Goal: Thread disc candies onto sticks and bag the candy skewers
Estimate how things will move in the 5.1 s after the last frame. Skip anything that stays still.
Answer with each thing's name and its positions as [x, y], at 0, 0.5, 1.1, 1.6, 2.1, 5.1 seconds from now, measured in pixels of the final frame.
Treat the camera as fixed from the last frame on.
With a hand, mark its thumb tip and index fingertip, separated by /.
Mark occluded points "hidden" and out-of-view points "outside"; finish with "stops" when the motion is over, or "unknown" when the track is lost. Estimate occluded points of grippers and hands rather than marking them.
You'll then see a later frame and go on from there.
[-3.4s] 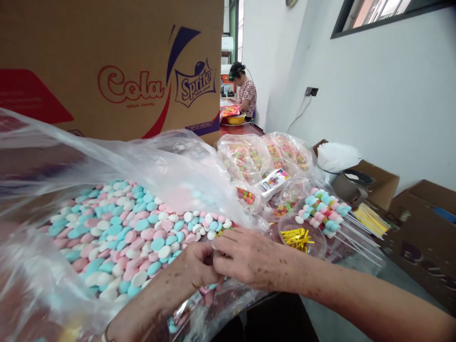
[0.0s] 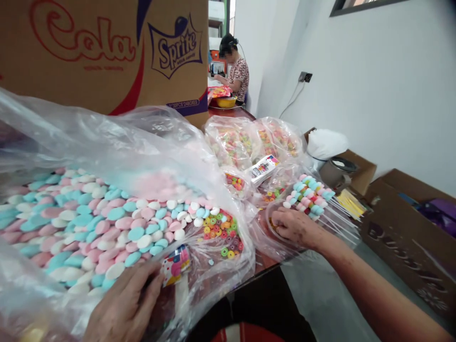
right hand: [280, 226]/[277, 229] [284, 225]/[280, 228] [282, 223]/[283, 228] [285, 212]/[286, 214] [257, 228]/[257, 233] [340, 209]/[335, 207]

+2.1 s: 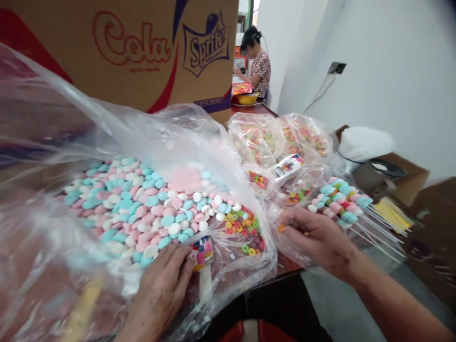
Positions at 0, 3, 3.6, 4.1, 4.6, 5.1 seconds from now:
pastel candy skewer with blue base: hidden [344, 189] [248, 220] [247, 221] [241, 234] [233, 235]
clear printed candy sleeve: [199, 253] hidden [193, 245] [199, 240] [202, 246] [202, 249]
right hand: [282, 227]/[282, 232] [381, 216]/[372, 214] [294, 224]/[281, 219] [294, 225]/[282, 222] [284, 227]/[275, 231] [273, 222]/[270, 234]

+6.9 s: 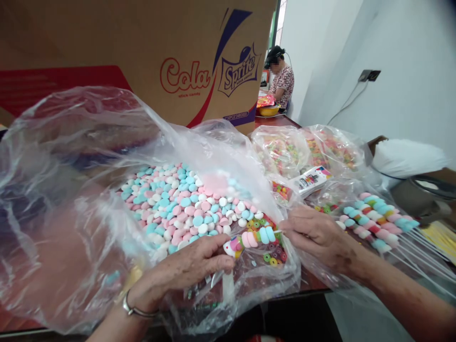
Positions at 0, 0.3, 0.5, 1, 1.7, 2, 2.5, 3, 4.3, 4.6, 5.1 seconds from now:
pastel candy skewer with blue base: [244, 242] [243, 255] [249, 263] [242, 261] [244, 264] [239, 277] [241, 268] [239, 246] [238, 268] [252, 283] [251, 275]
clear printed candy sleeve: [221, 254] [224, 261] [231, 272] [219, 276] [229, 278] [234, 285] [239, 273] [239, 248] [235, 274] [251, 286] [250, 276]
left hand: [235, 259]/[235, 261] [247, 277]/[250, 264] [254, 297]/[256, 278] [255, 287]/[256, 251] [245, 287]/[250, 280] [266, 284]/[266, 275] [255, 233]/[257, 252] [245, 221]/[241, 239] [260, 246]/[252, 270] unknown
right hand: [286, 230]/[288, 243] [287, 239]/[286, 251] [288, 243]/[289, 255] [280, 247]/[281, 259] [276, 241]/[277, 249] [259, 259]/[266, 263] [264, 229]/[253, 206] [246, 244]/[253, 221] [271, 239]/[262, 236] [275, 271]/[270, 264] [325, 228]/[317, 233]

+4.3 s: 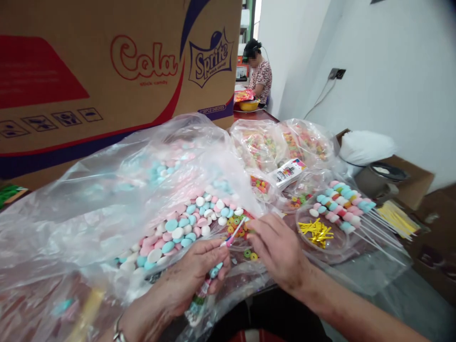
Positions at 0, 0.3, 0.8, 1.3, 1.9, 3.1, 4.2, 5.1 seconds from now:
pastel candy skewer with blue base: [212, 276] [227, 289] [227, 279] [226, 271] [239, 272] [216, 298] [230, 245] hidden
clear printed candy sleeve: [208, 283] [225, 292] [225, 282] [225, 273] [238, 276] [213, 302] [230, 245] hidden
right hand: [247, 238]/[238, 235] [251, 271]/[247, 264] [298, 220]/[291, 225] [315, 218]/[309, 220] [299, 211]/[295, 217] [250, 291]/[238, 295] [237, 260]/[232, 273] [233, 268]/[226, 276]

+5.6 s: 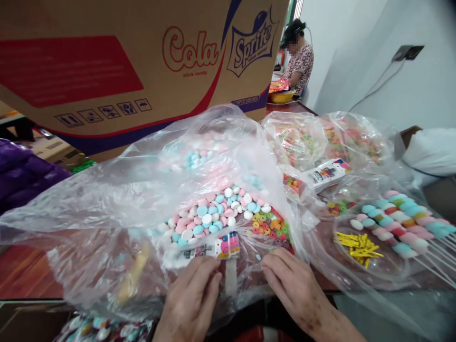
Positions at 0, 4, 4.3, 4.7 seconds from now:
left hand: [215, 279]/[221, 265] [249, 255]/[255, 247] [245, 256]/[254, 250] [214, 247]/[213, 249]
right hand: [271, 266]/[262, 272] [322, 209]/[323, 216] [329, 221]/[322, 223] [296, 265]/[286, 267]

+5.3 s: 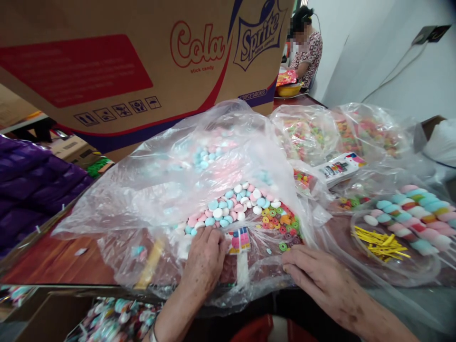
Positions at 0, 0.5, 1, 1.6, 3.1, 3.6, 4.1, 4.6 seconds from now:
clear printed candy sleeve: [232, 240] [232, 238] [239, 234] [286, 237] [309, 221] [283, 222] [275, 226] [276, 232]
pastel candy skewer with pink base: [413, 224] [413, 224] [413, 224] [413, 224] [409, 214] [350, 195] [310, 215] [313, 216]
left hand: [224, 238]/[225, 246] [227, 244]/[226, 246] [230, 242]/[234, 247] [264, 245]/[257, 254] [265, 229]/[265, 237] [258, 226]/[257, 243] [255, 229]/[255, 243] [256, 235]/[249, 244]
right hand: [288, 266]/[280, 274] [282, 265]/[278, 274] [275, 255]/[269, 254] [283, 239]/[281, 245] outside [420, 222]/[398, 215] [373, 227]/[353, 220] [377, 230]/[357, 219]

